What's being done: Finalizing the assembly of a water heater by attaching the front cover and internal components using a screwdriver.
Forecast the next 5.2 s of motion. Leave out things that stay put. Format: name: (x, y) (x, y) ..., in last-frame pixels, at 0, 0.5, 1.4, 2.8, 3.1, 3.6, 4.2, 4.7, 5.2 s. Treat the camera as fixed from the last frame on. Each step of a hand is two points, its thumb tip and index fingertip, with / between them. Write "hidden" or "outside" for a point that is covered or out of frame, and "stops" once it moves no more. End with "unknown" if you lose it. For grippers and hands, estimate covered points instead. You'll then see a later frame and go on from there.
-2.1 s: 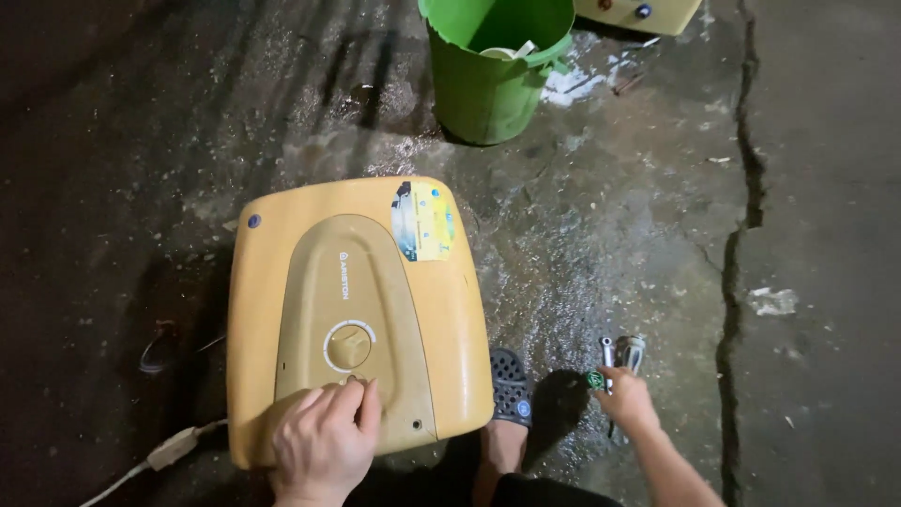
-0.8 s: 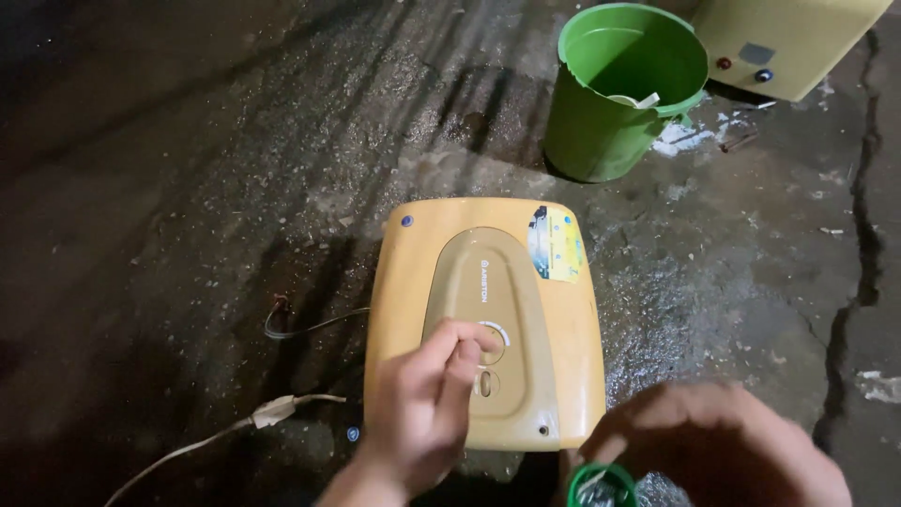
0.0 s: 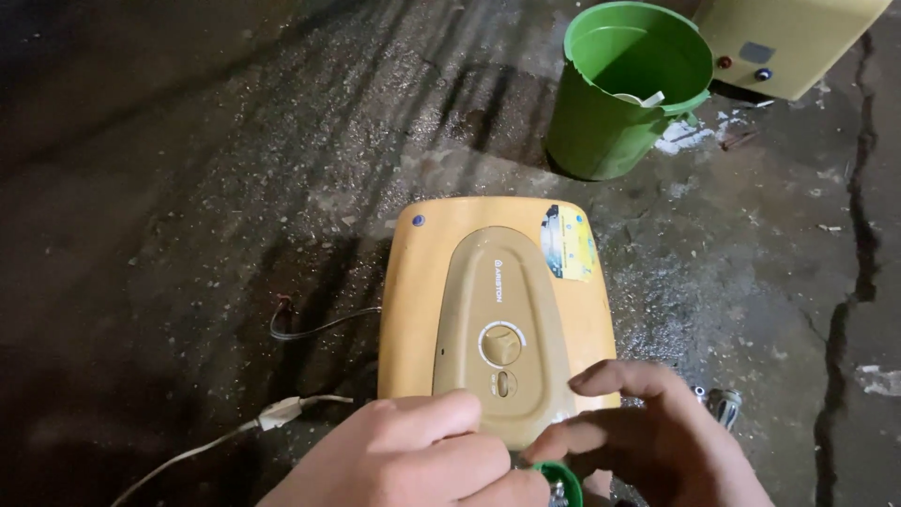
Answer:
green bottle cap holding screws: (555, 487) outside outside outside outside outside (544, 459) (480, 311) (469, 310)
left hand: (510, 473)/outside outside outside outside outside outside (468, 437)/(459, 449) (405, 395)/(415, 405) (455, 437)/(453, 433)
right hand: (586, 470)/(576, 396) outside/(550, 404) outside/(489, 461) outside/(487, 434) outside/(487, 431) outside/(481, 430) (569, 486)/(500, 399) (480, 331)/(476, 319) (468, 326)/(470, 320)

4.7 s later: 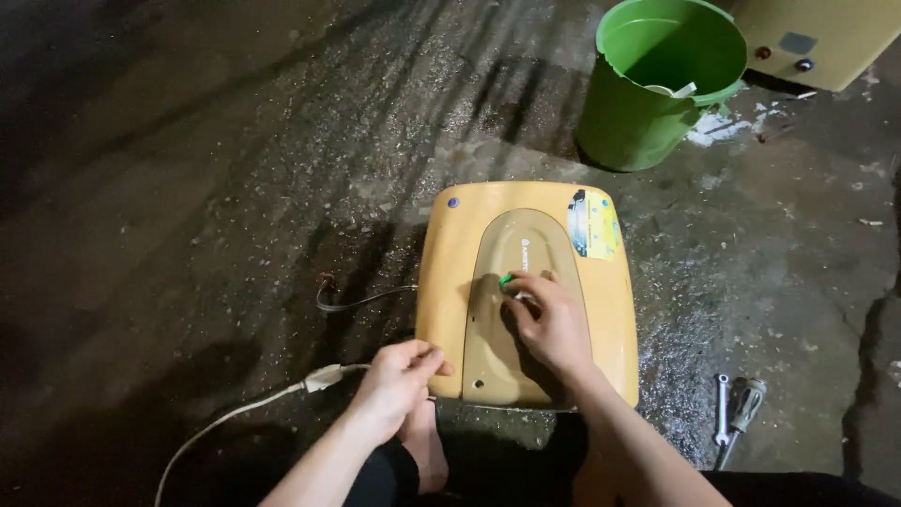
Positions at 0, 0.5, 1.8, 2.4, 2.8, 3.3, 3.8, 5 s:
grey and blue screwdriver: (741, 420) (741, 420) (741, 420) (741, 420) (764, 404) (551, 338) (419, 379) (437, 369)
left hand: (439, 355)/(448, 364) (483, 395)/(481, 392) (468, 399)/(471, 401) (467, 402)/(465, 389) (449, 398)/(452, 395) (445, 338)/(454, 315) (462, 382)/(429, 352) (480, 375)/(440, 357)
right hand: (507, 301)/(504, 290) (497, 296)/(499, 291) (512, 284)/(527, 272) (745, 411)/(754, 418) (730, 425)/(737, 450) (541, 371)/(528, 360) (461, 381)/(445, 373) (463, 388)/(462, 376)

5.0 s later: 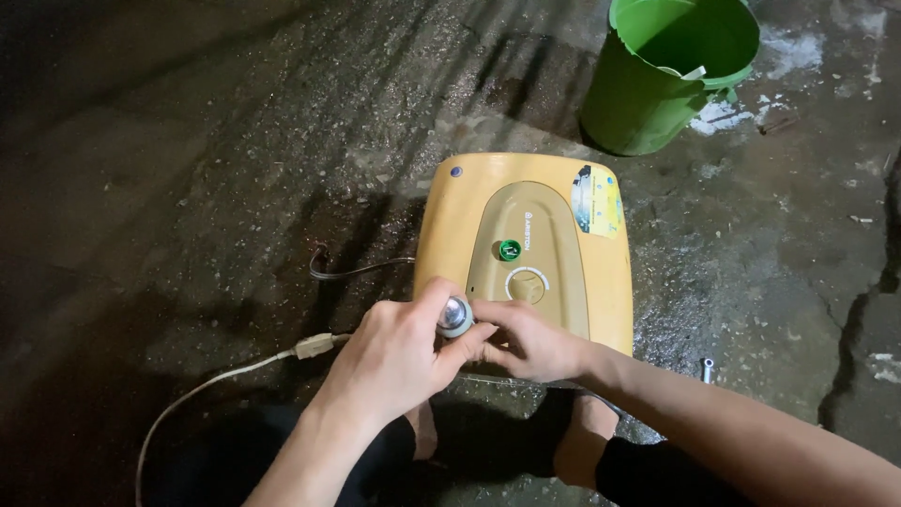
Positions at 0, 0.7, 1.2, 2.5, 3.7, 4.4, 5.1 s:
grey and blue screwdriver: (453, 318) (498, 323) (482, 311) stops
left hand: (486, 337)/(445, 317) (422, 281)/(446, 277) (496, 320)/(482, 289) (501, 306)/(499, 287) (502, 314)/(496, 291) (505, 309)/(504, 277) (497, 309)/(512, 281)
right hand: (466, 351)/(464, 340) (451, 357)/(475, 331) (458, 334)/(474, 312) (469, 336)/(471, 303) (464, 337)/(468, 297) (470, 326)/(478, 311) (460, 339)/(466, 299)

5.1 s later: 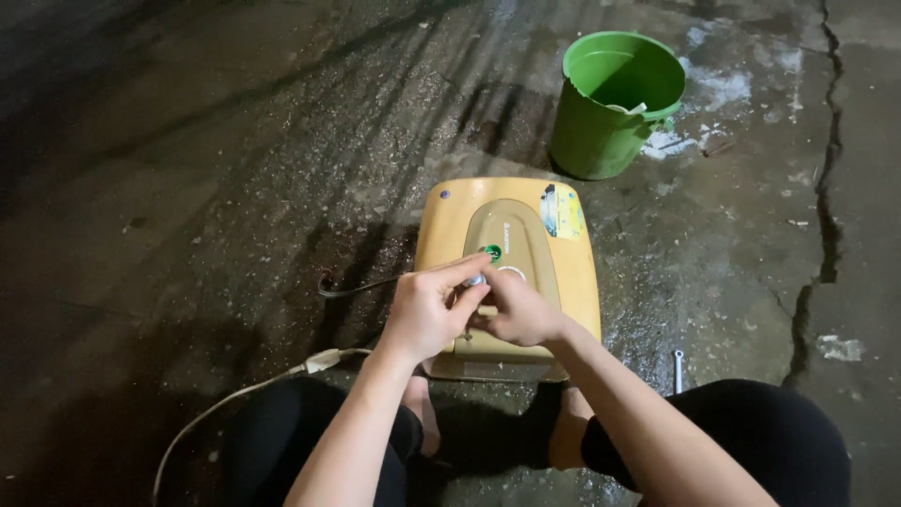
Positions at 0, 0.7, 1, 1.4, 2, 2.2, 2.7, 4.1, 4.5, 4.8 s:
grey and blue screwdriver: (473, 292) (464, 299) (460, 296) (465, 299) (482, 297) (469, 300) (463, 299) (477, 303) (462, 305) (450, 317)
left hand: (485, 285)/(494, 262) (478, 278)/(477, 255) (479, 277)/(474, 256) (478, 287)/(480, 254) (487, 288)/(490, 267) (473, 290)/(484, 268) (466, 286)/(476, 260) (496, 310)/(486, 275) (483, 313)/(474, 277) (445, 312)/(458, 287)
right hand: (457, 322)/(461, 289) (458, 309)/(461, 267) (451, 307)/(451, 272) (468, 316)/(458, 288) (460, 329)/(462, 286) (465, 324)/(456, 302) (461, 321)/(454, 291) (468, 312)/(467, 300) (470, 336)/(473, 319) (446, 345)/(444, 300)

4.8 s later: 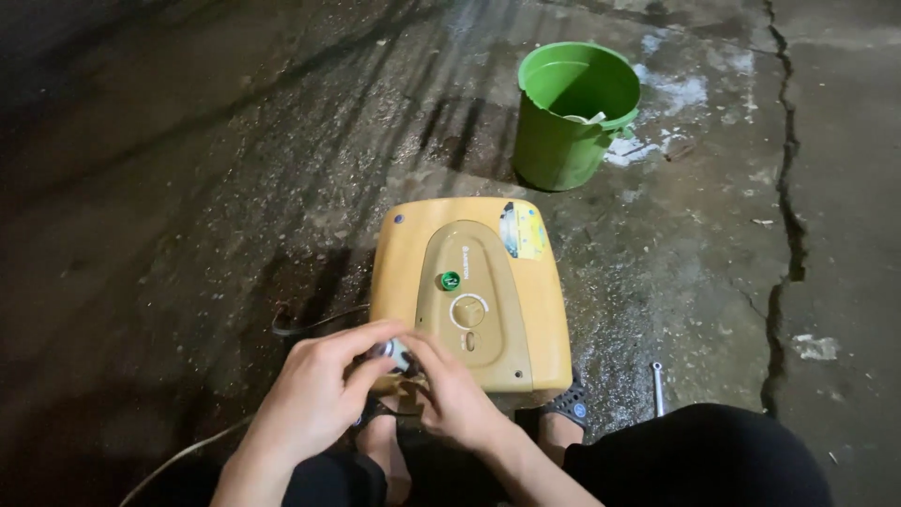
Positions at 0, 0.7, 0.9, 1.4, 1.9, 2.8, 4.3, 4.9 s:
green bottle cap holding screws: (449, 280) (449, 280) (449, 280) (449, 280) (449, 280) (449, 280) (452, 309) (434, 313)
grey and blue screwdriver: (400, 361) (402, 353) (402, 345) (405, 339) (419, 338) (415, 356) (294, 331) (323, 290)
left hand: (390, 359)/(405, 328) (417, 356)/(421, 319) (422, 348)/(421, 312) (427, 339)/(426, 304) (455, 338)/(430, 332) (450, 352)/(424, 376) (416, 347)/(423, 362) (387, 273)/(417, 312)
right hand: (400, 391)/(395, 340) (420, 386)/(407, 347) (409, 373)/(426, 364) (463, 293)/(457, 289) (464, 285)/(462, 289) (468, 279)/(468, 263) (443, 332)/(449, 295) (411, 340)/(435, 299)

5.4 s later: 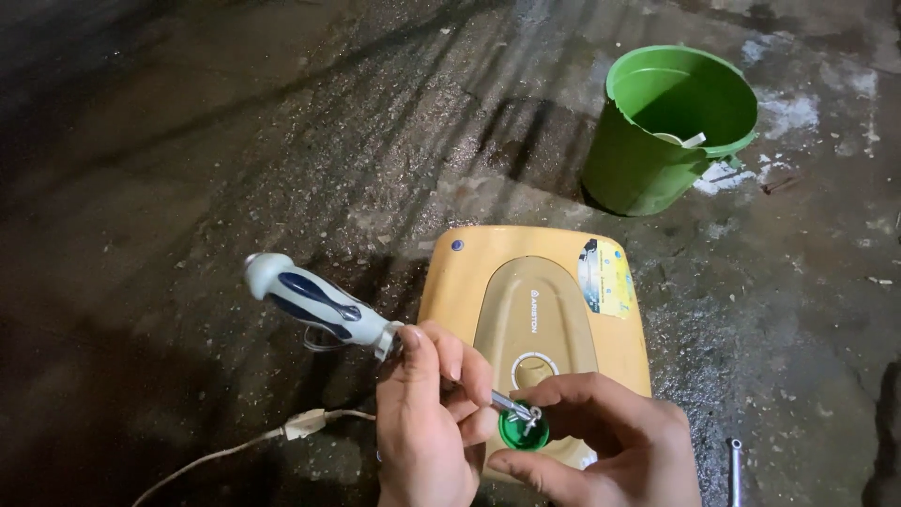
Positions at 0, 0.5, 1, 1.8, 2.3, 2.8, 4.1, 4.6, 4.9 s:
green bottle cap holding screws: (524, 427) (530, 349) (530, 346) stops
grey and blue screwdriver: (377, 332) (395, 319) (448, 290) (432, 288) (429, 288) (439, 298) (596, 426) (605, 426) (603, 432)
small metal screw: (531, 417) (524, 385) (549, 332) (541, 329) (543, 336) (567, 376) hidden hidden hidden
left hand: (405, 328)/(452, 376) (422, 310)/(463, 347) (464, 279)/(496, 308) (444, 278)/(477, 304) (445, 276)/(479, 311) (471, 295)/(507, 342) (636, 447)/(611, 475) (646, 470)/(616, 462) (685, 492)/(631, 465)
right hand: (496, 468)/(526, 402) (523, 366)/(527, 334) (528, 373)/(537, 342) (548, 344)/(548, 342) (533, 360)/(537, 311) (582, 388)/(585, 347) (595, 469)/(603, 436) (599, 458)/(600, 451) (581, 459)/(591, 454)

